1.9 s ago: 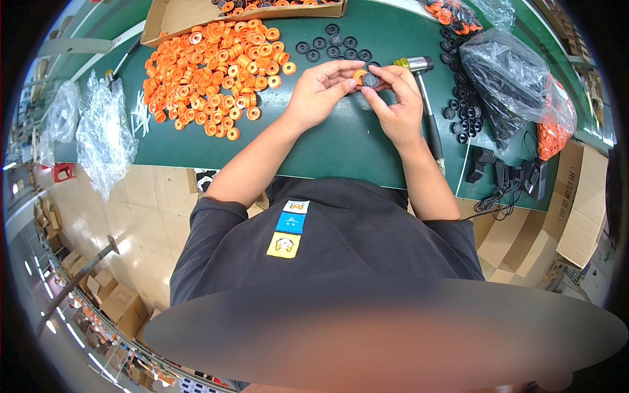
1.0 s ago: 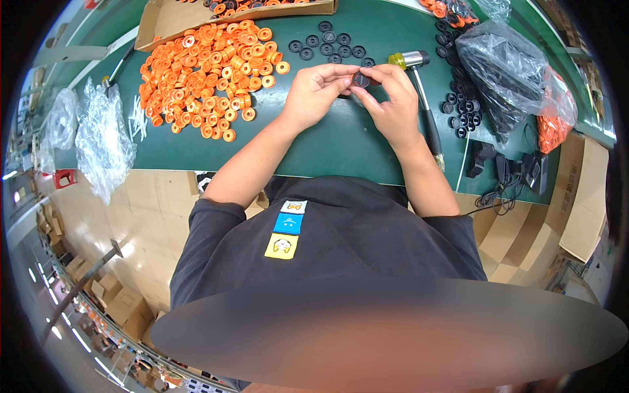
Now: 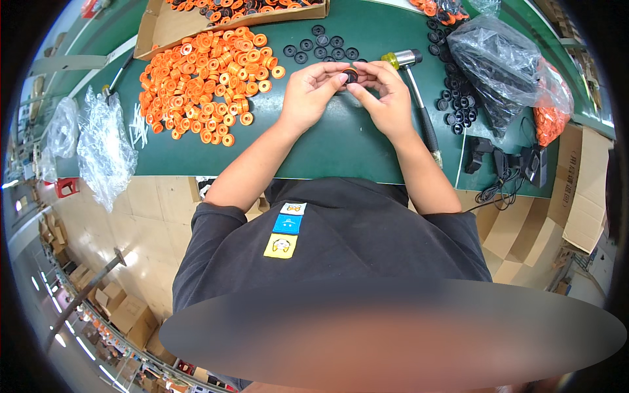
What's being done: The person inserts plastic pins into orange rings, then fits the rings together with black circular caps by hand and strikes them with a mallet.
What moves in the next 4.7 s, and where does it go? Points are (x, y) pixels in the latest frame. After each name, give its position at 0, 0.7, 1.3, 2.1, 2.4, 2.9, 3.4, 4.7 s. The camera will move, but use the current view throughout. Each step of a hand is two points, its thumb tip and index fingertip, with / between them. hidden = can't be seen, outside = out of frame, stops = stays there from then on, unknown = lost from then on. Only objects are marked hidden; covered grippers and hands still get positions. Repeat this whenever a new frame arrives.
yellow-faced mallet: (418, 92) (418, 92) (421, 92) (392, 119) (392, 123) (396, 120) (416, 88) (420, 92)
orange ring: (350, 73) (356, 92) (360, 107) (356, 106) (356, 106) (356, 106) hidden hidden
black circular cap: (350, 76) (351, 79) (360, 102) (357, 103) (357, 103) (357, 103) hidden hidden
orange ring: hidden hidden (313, 75) (313, 75) (313, 75) (313, 75) (313, 75) (353, 68)
left hand: (343, 78)/(348, 66) (346, 79)/(349, 71) (361, 100)/(359, 94) (339, 72)/(337, 67) (338, 72)/(336, 67) (361, 104)/(368, 68) (325, 32)/(327, 12) (352, 76)/(357, 59)
right hand: (348, 86)/(354, 66) (354, 82)/(354, 74) (419, 102)/(425, 86) (396, 134)/(393, 110) (396, 140)/(392, 115) (401, 135)/(396, 117) (414, 91)/(419, 71) (359, 76)/(364, 54)

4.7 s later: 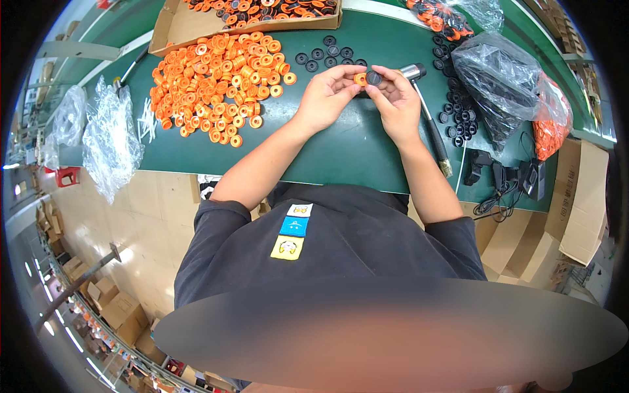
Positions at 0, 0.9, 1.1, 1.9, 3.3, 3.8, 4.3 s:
black circular cap: (374, 78) (366, 83) stops
right hand: (366, 87)/(372, 66) (366, 95)/(369, 75) (366, 94)/(369, 76) (365, 95)/(367, 79) (364, 88)/(362, 81) (367, 84)/(361, 79) (376, 78)/(364, 76)

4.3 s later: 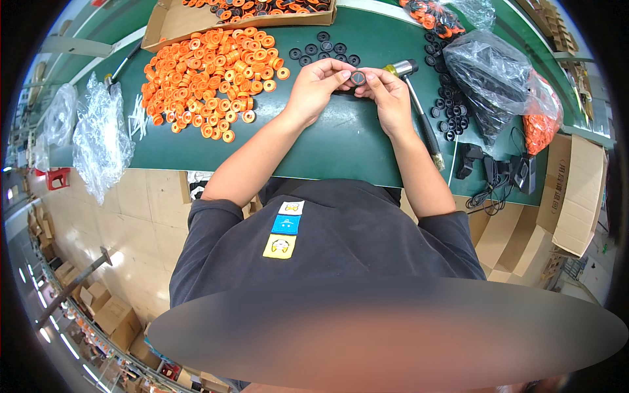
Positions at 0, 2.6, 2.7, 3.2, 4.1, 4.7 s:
yellow-faced mallet: (416, 100) (415, 97) (417, 98) (385, 127) (411, 112) (414, 104)
orange ring: (358, 81) (355, 111) (355, 111) (355, 111) (356, 109) (372, 102)
black circular cap: (358, 78) (355, 108) (355, 108) (355, 108) (355, 106) (367, 99)
left hand: (348, 73)/(353, 70) (338, 80)/(344, 74) (339, 80)/(343, 74) (339, 78)/(341, 73) (348, 114)/(356, 98) (363, 110)/(372, 92)
right hand: (369, 73)/(357, 71) (416, 108)/(420, 92) (420, 109)/(419, 96) (392, 144)/(386, 123) (413, 125)/(413, 104) (366, 116)/(377, 91)

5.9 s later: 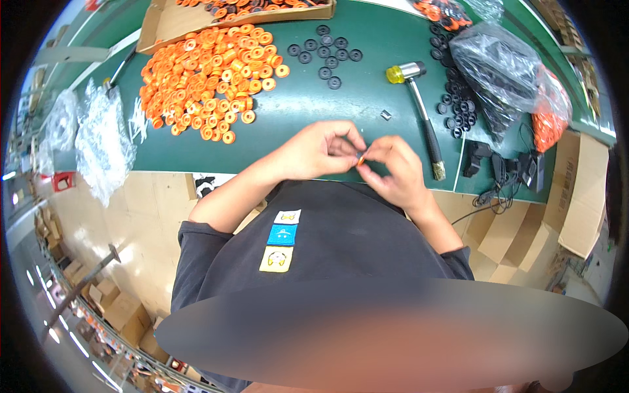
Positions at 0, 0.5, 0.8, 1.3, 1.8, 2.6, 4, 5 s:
orange ring: (362, 159) (337, 187) (336, 192) (335, 182) (337, 187) (339, 188) hidden (367, 73)
black circular cap: (359, 156) hidden hidden hidden hidden hidden (377, 68) (376, 77)
left hand: (353, 163)/(361, 151) (330, 191)/(333, 180) (330, 195)/(335, 183) (329, 189)/(330, 174) (336, 192)/(331, 181) (331, 187)/(335, 178) (364, 68)/(370, 57) (361, 78)/(366, 68)
right hand: (363, 166)/(368, 156) (342, 195)/(342, 183) (338, 199)/(336, 187) (339, 190)/(339, 178) (338, 196)/(339, 182) (341, 194)/(343, 182) (368, 78)/(377, 60) (368, 86)/(379, 68)

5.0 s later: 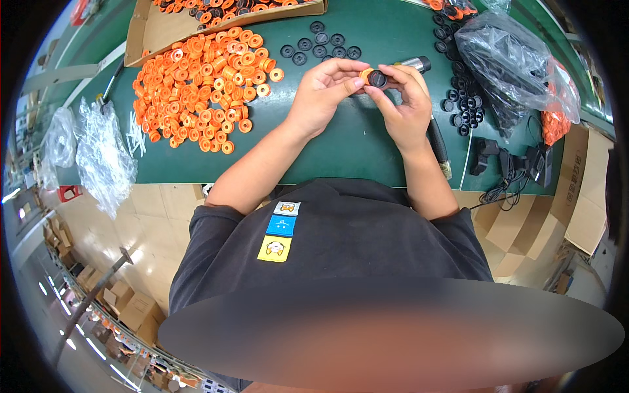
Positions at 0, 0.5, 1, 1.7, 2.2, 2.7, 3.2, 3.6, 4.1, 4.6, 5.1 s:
yellow-faced mallet: (428, 100) (428, 100) (428, 100) (428, 100) (428, 100) (424, 100) (426, 98) (409, 120) (400, 126) (414, 132) (430, 106)
orange ring: (367, 75) (369, 78) (366, 81) (367, 77) (369, 90) (371, 103) (369, 108) (369, 108) (369, 108) (369, 108) (370, 103)
black circular cap: (376, 79) (374, 80) (370, 82) (368, 81) (367, 83) (371, 99) (368, 105) (368, 105) (368, 105) (368, 105) (370, 100)
left hand: (360, 79)/(366, 67) (357, 80)/(363, 70) (357, 80)/(363, 70) (361, 82)/(356, 68) (360, 82)/(341, 72) (365, 95)/(371, 90) (363, 81)/(362, 75) (363, 81)/(363, 73) (358, 76)/(358, 68) (351, 78)/(358, 70) (367, 108)/(369, 94)
right hand: (368, 87)/(380, 68) (366, 89)/(375, 70) (366, 90)/(373, 70) (367, 88)/(369, 68) (368, 85)/(365, 75) (390, 101)/(402, 81) (426, 113)/(424, 103) (406, 138)/(404, 121) (402, 141)/(399, 123) (409, 148)/(409, 131) (425, 122)/(431, 103)

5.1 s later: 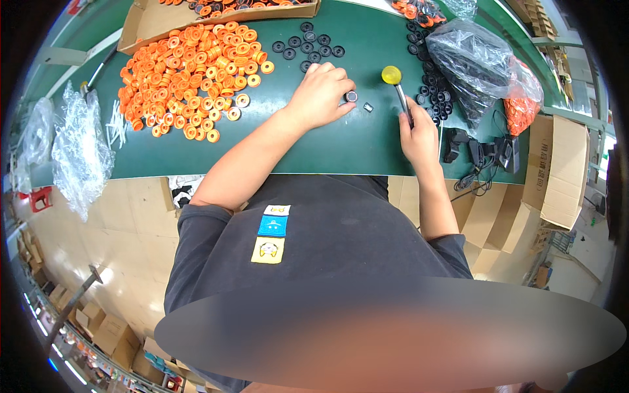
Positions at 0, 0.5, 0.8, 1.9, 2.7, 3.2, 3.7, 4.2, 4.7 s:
orange ring: hidden hidden hidden (341, 62) (344, 69) (341, 72) stops
black circular cap: hidden hidden hidden (358, 62) (353, 68) (347, 73) (345, 73) stops
left hand: (347, 103)/(350, 91) (283, 3)/(271, 1) (258, 39)/(248, 27) (336, 64)/(340, 54) (338, 71)/(345, 59) (334, 74)/(345, 63) (334, 73)/(343, 62) stops
right hand: (401, 116)/(406, 99) (433, 241)/(479, 257) (469, 253)/(492, 263) (353, 72)/(358, 55) (350, 77)/(356, 59) (345, 82)/(352, 63) unknown

